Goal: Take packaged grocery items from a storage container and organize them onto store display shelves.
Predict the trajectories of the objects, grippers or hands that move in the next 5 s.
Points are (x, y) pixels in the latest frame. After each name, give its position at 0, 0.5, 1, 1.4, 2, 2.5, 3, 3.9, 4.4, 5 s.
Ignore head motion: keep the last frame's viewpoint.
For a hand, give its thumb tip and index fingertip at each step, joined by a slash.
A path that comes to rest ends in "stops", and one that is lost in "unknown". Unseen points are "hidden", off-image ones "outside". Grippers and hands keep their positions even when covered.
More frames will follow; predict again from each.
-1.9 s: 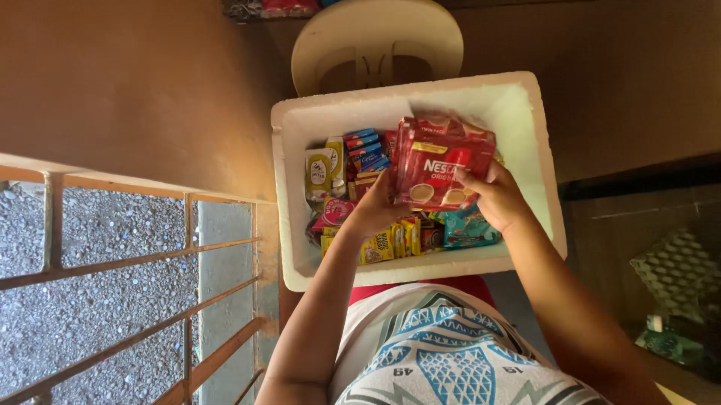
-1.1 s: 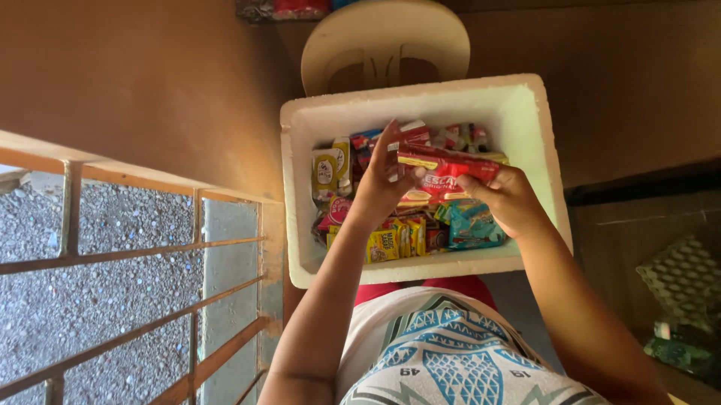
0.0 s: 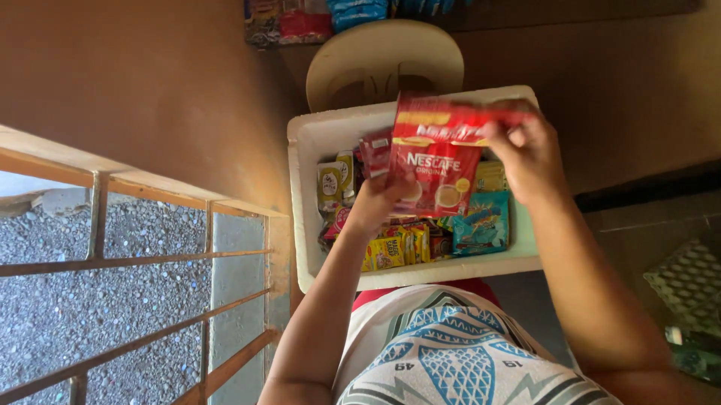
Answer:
stack of red Nescafe Original sachets: (439, 155) (418, 165) (441, 154) (453, 151) (432, 172) (425, 160) (456, 124) (436, 164) (414, 171) (438, 132)
left hand: (409, 184)/(414, 183) (405, 163)/(406, 151) (419, 177)/(417, 152) (406, 212)/(410, 203) (396, 159)/(410, 155) (406, 151)/(402, 152) (408, 198)/(409, 187) (412, 189)/(411, 158) (407, 173)/(404, 156) (396, 206)/(396, 193)
right hand: (486, 128)/(492, 117) (487, 183)/(456, 160) (467, 150)/(467, 136) (483, 139)/(475, 131) (455, 160)/(463, 130) (447, 150)/(453, 134) (491, 109)/(479, 101) (459, 155)/(456, 141) (431, 168)/(450, 132) (474, 116)/(458, 116)

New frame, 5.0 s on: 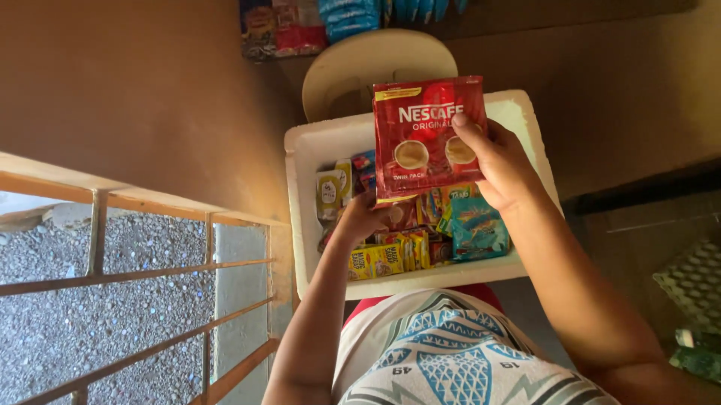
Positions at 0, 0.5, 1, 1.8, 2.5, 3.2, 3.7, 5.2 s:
stack of red Nescafe Original sachets: (429, 135) (422, 173) (423, 164) (424, 159) (460, 153) (528, 10) (491, 8) hidden
left hand: (393, 209)/(394, 195) (383, 178)/(395, 179) (389, 167)/(397, 150) (353, 158)/(410, 157) (446, 138)/(446, 137) (506, 26)/(501, 23) (476, 32)/(456, 34) (422, 145)/(424, 143)
right hand: (463, 119)/(449, 119) (448, 158)/(442, 146) (444, 154)/(445, 134) (445, 153)/(447, 133) (489, 139)/(482, 125) outside outside (428, 140)/(422, 137)

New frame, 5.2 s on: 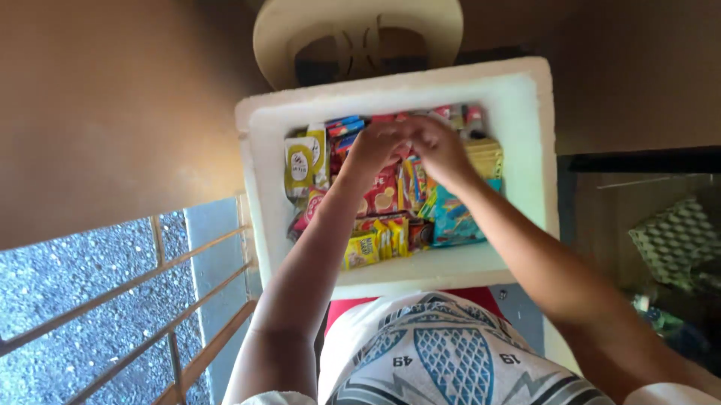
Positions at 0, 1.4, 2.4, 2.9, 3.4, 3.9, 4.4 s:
red Nescafe Original sachet: (381, 191) (395, 158) outside outside hidden hidden hidden
left hand: (402, 134)/(406, 129) (391, 180)/(378, 156) outside outside (475, 35)/(471, 34) (354, 160)/(350, 153) (345, 182)/(336, 175)
right hand: (407, 136)/(401, 129) (412, 181)/(417, 156) outside outside (516, 29)/(513, 39) (372, 174)/(370, 168) (370, 196)/(358, 169)

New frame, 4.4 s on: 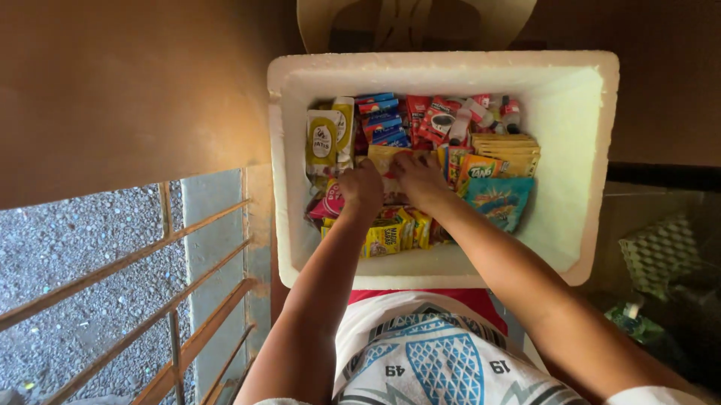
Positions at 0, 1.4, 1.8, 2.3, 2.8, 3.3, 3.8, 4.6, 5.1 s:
yellow Nescafe Creamy Latte sachets: (390, 172) (419, 169) (427, 174) (483, 196) (479, 198) (507, 184) (665, 61) outside outside
left hand: (372, 179)/(364, 170) (399, 155)/(429, 153) (404, 168)/(424, 158) (399, 167)/(428, 157) (449, 190)/(453, 169) (478, 178)/(477, 156) (608, 65)/(599, 52) outside outside
right hand: (400, 197)/(392, 167) (417, 218)/(416, 177) (492, 191)/(496, 169) (512, 199)/(500, 171) (499, 201)/(495, 172) (546, 203)/(533, 162) (712, 78)/(697, 71) outside outside

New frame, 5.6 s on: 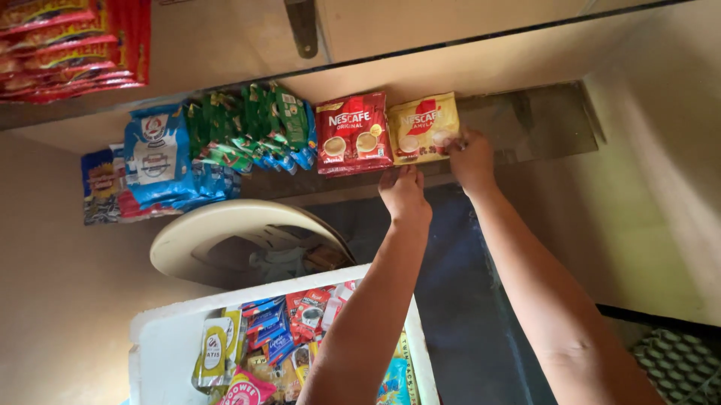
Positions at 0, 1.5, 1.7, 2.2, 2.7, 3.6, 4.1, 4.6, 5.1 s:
gold twin pack coffee sachet with round logo: hidden (262, 351) (262, 353) (249, 364) outside (291, 381) (434, 214) (434, 136) (428, 135)
left hand: (410, 168)/(389, 165) (258, 353)/(259, 347) (245, 355)/(246, 356) (246, 353)/(239, 345) (200, 399)/(217, 376) (282, 357)/(287, 333) (421, 227)/(409, 204) (423, 165)/(415, 158) (412, 168)/(405, 172)
right hand: (448, 140)/(456, 139) (279, 344)/(278, 333) (288, 346)/(280, 324) (269, 353)/(268, 340) (234, 366)/(236, 334) (335, 370)/(335, 344) (479, 206)/(478, 201) (465, 132)/(470, 130) (454, 132)/(461, 130)

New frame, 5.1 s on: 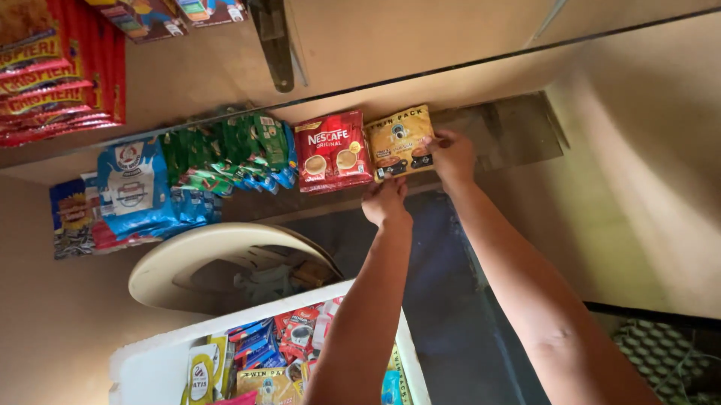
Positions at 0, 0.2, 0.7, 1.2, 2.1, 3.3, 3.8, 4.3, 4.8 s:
gold and brown twin pack coffee sachet: (268, 385) (268, 385) (268, 385) (268, 385) (208, 372) (336, 328) (418, 165) (407, 129) (409, 124)
left hand: (389, 176)/(383, 180) (389, 173)/(385, 179) (377, 202)/(386, 205) (296, 298)/(296, 299) (230, 386)/(194, 351) (318, 348)/(324, 316) (397, 184)/(392, 172) (385, 159)/(380, 168) (391, 154)/(387, 161)
right hand: (426, 138)/(432, 135) (430, 143)/(431, 141) (429, 202)/(430, 189) (306, 308)/(303, 301) (227, 361)/(237, 346) (378, 332)/(381, 305) (443, 178)/(450, 156) (421, 142)/(436, 122) (423, 140)/(432, 120)

